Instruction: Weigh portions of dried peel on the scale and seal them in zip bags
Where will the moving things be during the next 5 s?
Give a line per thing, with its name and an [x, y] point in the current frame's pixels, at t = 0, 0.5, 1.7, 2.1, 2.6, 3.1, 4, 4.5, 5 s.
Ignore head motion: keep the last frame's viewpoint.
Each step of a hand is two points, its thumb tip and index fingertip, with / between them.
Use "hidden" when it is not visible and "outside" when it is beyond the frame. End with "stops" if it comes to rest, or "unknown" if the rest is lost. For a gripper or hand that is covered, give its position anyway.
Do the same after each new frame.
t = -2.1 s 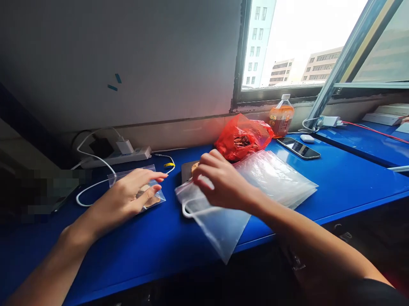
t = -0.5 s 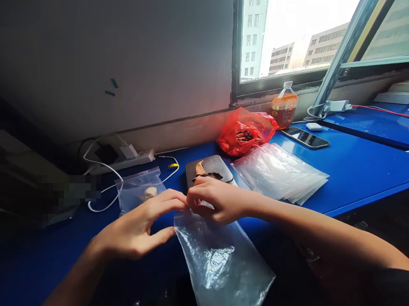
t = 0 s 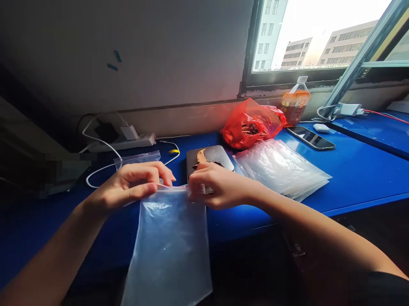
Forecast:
clear zip bag: [171, 247] [171, 254] [195, 250] [193, 245] [191, 241] [182, 232] [201, 235] [198, 232] [171, 213]
dark dried peel piece: [216, 164] [216, 164] [207, 183] [196, 231] [195, 232] [197, 246] [221, 253] [217, 248] [181, 236]
tan dried peel piece: [201, 156] [201, 156] [201, 156] [201, 161] [200, 162] [195, 215] [208, 245] [205, 240] [179, 213]
left hand: [159, 187]/[150, 198] [172, 189]/[169, 196] [173, 206]/[178, 212] [173, 205]/[178, 211] [174, 198]/[176, 205] [172, 182]/[173, 186] [192, 185]/[184, 188] [185, 184]/[188, 191] [160, 161]/[159, 169]
right hand: [192, 200]/[201, 201] [189, 204]/[203, 203] [204, 176]/[200, 171] [198, 166]/[197, 166] [197, 162]/[195, 163] [191, 184]/[202, 190] [196, 193]/[189, 188] [199, 192]/[191, 185] [202, 172]/[198, 169]

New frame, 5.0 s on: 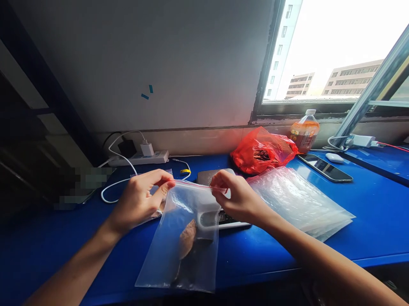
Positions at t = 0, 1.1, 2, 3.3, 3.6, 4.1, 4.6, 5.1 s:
clear zip bag: [184, 238] [148, 187] stops
tan dried peel piece: [187, 238] [159, 186] stops
tan and black curled dried peel: hidden hidden hidden hidden [269, 141] [272, 133] [220, 179] [218, 184]
left hand: [178, 181]/[175, 188] [125, 158]/[127, 158] [178, 186]/[182, 176] [193, 172]/[194, 173] [195, 175]/[196, 176] [208, 178]/[208, 178] [217, 183]/[217, 180] [208, 179]/[207, 179]
right hand: [216, 195]/[213, 192] [267, 151]/[262, 149] [262, 150]/[253, 145] [256, 156]/[252, 156] [268, 146]/[265, 141] [275, 138]/[271, 131] [221, 186]/[216, 188] [229, 185]/[216, 184]

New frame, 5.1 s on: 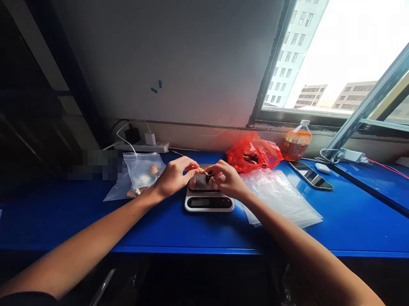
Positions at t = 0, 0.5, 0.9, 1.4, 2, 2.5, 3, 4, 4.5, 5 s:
left hand: [199, 168]/[198, 168] [201, 176]/[204, 176] [198, 169]/[199, 167] [178, 176]/[180, 171] [181, 181]/[182, 174] [181, 182]/[183, 174] [180, 181]/[182, 174] [182, 185]/[184, 178] stops
right hand: [217, 176]/[205, 174] [215, 173]/[210, 173] [231, 158]/[227, 157] [261, 164]/[258, 167] [269, 156]/[265, 154] [255, 163]/[252, 161] [252, 159]/[257, 162] [228, 156]/[224, 159] [228, 157]/[222, 154] [222, 164]/[217, 164]

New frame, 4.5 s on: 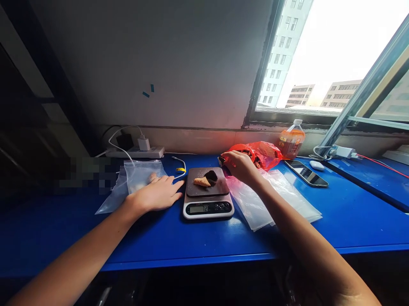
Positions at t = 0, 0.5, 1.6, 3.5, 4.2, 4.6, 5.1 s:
right hand: [225, 161]/[219, 158] [220, 168]/[214, 168] [256, 168]/[253, 168] [266, 164]/[260, 159] [258, 168]/[257, 168] [257, 169]/[256, 168] [260, 164]/[261, 161]

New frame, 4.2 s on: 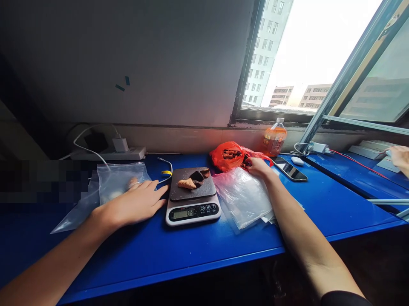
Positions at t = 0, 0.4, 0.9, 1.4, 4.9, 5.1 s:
left hand: [164, 198]/[168, 189] [164, 198]/[168, 188] [165, 199]/[169, 189] [164, 198]/[166, 186] [223, 154]/[222, 159] [214, 156]/[220, 158]
right hand: [246, 166]/[244, 167] [245, 168]/[243, 167] [247, 162]/[248, 160] [256, 155]/[252, 154] [222, 159]/[222, 158] [223, 162]/[224, 163]

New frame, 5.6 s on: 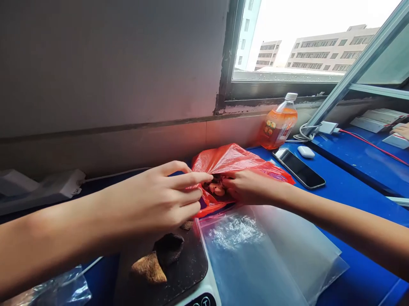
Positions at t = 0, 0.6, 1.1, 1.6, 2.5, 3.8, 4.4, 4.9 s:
red plastic bag of dried peel: [230, 174] [231, 174] [226, 180] [242, 183] [237, 181] stops
left hand: [187, 208]/[195, 221] [186, 195]/[190, 208] [183, 208]/[173, 212] [238, 177]/[226, 187] [230, 188]/[229, 187] outside outside outside
right hand: [226, 191]/[226, 194] [224, 180]/[217, 180] [245, 175]/[233, 172] [250, 184]/[240, 176] [251, 193]/[242, 193] [199, 281]/[195, 259] [186, 262]/[183, 244] [220, 180]/[217, 185]

